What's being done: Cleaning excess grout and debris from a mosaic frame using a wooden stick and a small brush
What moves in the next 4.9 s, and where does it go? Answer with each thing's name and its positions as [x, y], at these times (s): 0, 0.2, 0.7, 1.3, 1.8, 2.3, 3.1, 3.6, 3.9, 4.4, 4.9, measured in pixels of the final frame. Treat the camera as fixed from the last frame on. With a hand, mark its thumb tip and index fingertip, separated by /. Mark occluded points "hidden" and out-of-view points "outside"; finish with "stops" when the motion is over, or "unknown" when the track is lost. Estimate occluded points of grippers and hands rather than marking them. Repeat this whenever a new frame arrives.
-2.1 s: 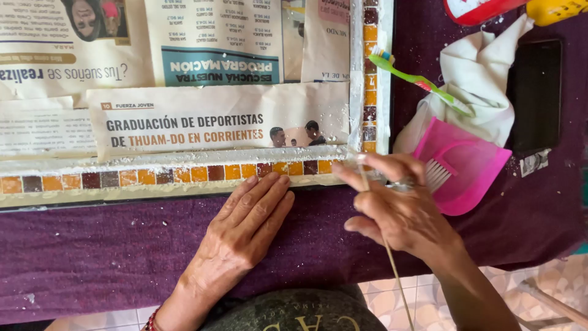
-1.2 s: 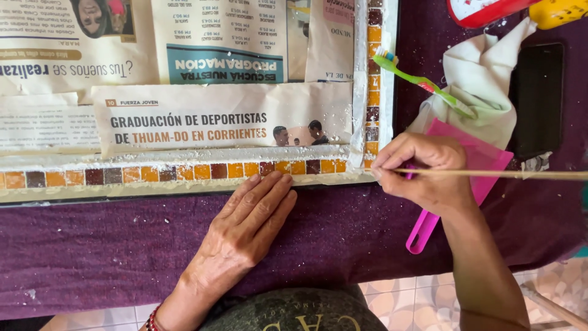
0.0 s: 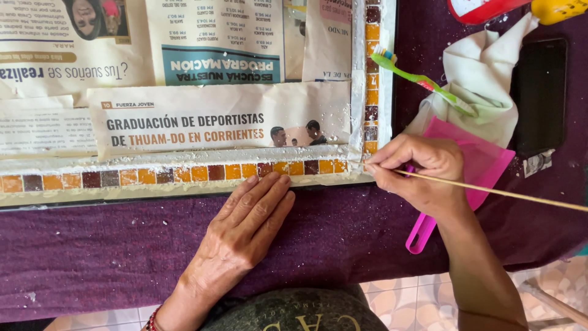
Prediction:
long thin wooden stick: [472, 187] [471, 187] [467, 192] [481, 193] [493, 188] [480, 185] [475, 182] [471, 193] stops
left hand: [276, 218]/[293, 196] [275, 218]/[292, 196] [275, 218]/[292, 196] [277, 218]/[294, 196] [314, 148]/[375, 121] [345, 156]/[373, 109] [355, 137]/[374, 122] [314, 163]/[360, 122] [334, 167]/[349, 113] [324, 170]/[338, 106] [320, 165]/[337, 101]
right hand: [368, 170]/[383, 172] [367, 170]/[380, 174] [363, 172]/[376, 173] [384, 155]/[396, 158] [396, 170]/[416, 169] [393, 170]/[409, 168] [386, 168]/[407, 168] [386, 175]/[407, 179] [386, 178]/[408, 181] [387, 174]/[407, 176] [389, 173]/[407, 176]

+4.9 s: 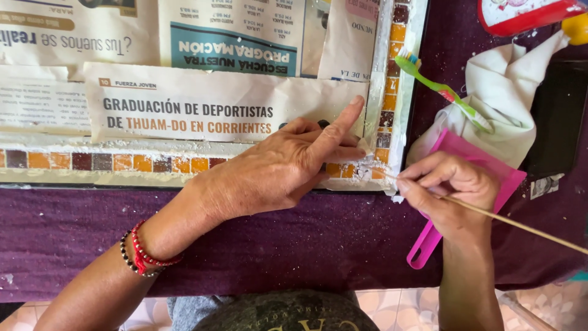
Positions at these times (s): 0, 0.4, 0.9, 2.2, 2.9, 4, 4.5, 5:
long thin wooden stick: [481, 211] [480, 213] [482, 236] [485, 235] [485, 224] [484, 223] [492, 217] [487, 212]
right hand: [399, 184]/[418, 189] [398, 192]/[423, 199] [401, 185]/[426, 202] [405, 185]/[422, 200] [403, 182]/[426, 194] [402, 189]/[427, 201] [409, 185]/[428, 196] [405, 185]/[432, 193]

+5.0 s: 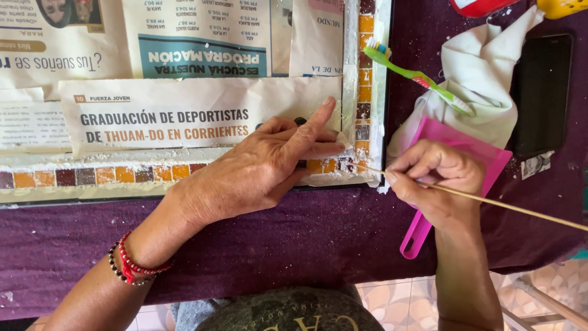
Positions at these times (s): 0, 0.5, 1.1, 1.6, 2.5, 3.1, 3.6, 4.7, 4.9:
right hand: [388, 175]/[413, 181] [389, 177]/[406, 181] [380, 180]/[402, 184] [380, 183]/[402, 186] [385, 171]/[410, 180] [375, 174]/[395, 180] [384, 170]/[410, 176] [383, 181]/[407, 184] [382, 182]/[400, 180]

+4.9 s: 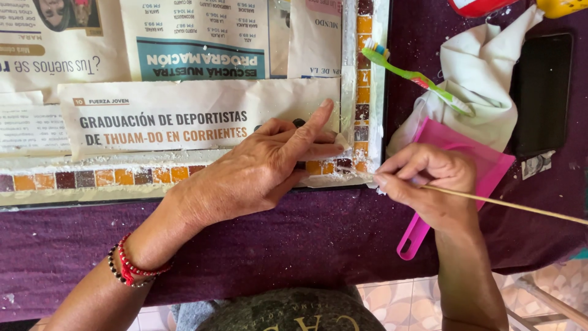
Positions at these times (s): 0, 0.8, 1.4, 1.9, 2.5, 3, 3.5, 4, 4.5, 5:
long thin wooden stick: [459, 194] [466, 194] [469, 198] [463, 194] [457, 198] [462, 197] [464, 181] [453, 191] [443, 199] [457, 207]
right hand: [380, 183]/[398, 181] [385, 177]/[408, 180] [385, 181]/[409, 187] [381, 175]/[403, 180] [375, 182]/[393, 184] [383, 180]/[405, 186] [382, 175]/[401, 176] [372, 174]/[394, 174] [364, 183]/[381, 187] [377, 174]/[396, 180]

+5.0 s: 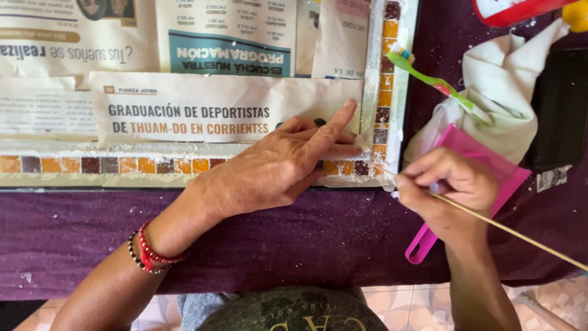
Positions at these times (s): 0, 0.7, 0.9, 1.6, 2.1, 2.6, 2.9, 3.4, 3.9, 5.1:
long thin wooden stick: [476, 214] [455, 233] [476, 239] [380, 241] [331, 231] [294, 222] [328, 225] [220, 239] [167, 228] [152, 221]
left hand: [328, 175]/[351, 107] [329, 174]/[352, 109] [329, 174]/[351, 108] [200, 203]/[223, 176] [232, 228]/[250, 197] [226, 230]/[238, 203] [221, 229]/[238, 204] [179, 241]/[177, 228] [87, 247]/[108, 226] [61, 250]/[89, 224]
right hand: [396, 178]/[415, 185] [358, 190]/[375, 194] [379, 185]/[397, 193] [341, 258]/[359, 213] [292, 242]/[308, 203] [256, 235]/[272, 199] [291, 244]/[313, 208] [209, 275]/[149, 179] [153, 276]/[145, 202] [131, 278]/[150, 198]

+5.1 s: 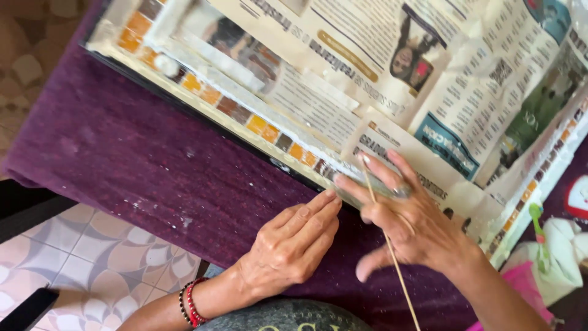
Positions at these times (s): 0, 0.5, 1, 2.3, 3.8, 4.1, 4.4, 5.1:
long thin wooden stick: [390, 245] [355, 222] [344, 217] [443, 245] [435, 250] [427, 225] [424, 222] [405, 212]
left hand: [332, 237]/[336, 221] [298, 219]/[307, 200] [299, 220]/[306, 206] [297, 215]/[307, 201] [297, 210]/[308, 198] stops
right hand: [358, 282]/[370, 220] [327, 257]/[314, 183] [316, 259]/[324, 184] [377, 203]/[380, 212] [377, 212]/[385, 220] [367, 196]/[380, 202] [366, 197]/[377, 199] [348, 185]/[361, 191]

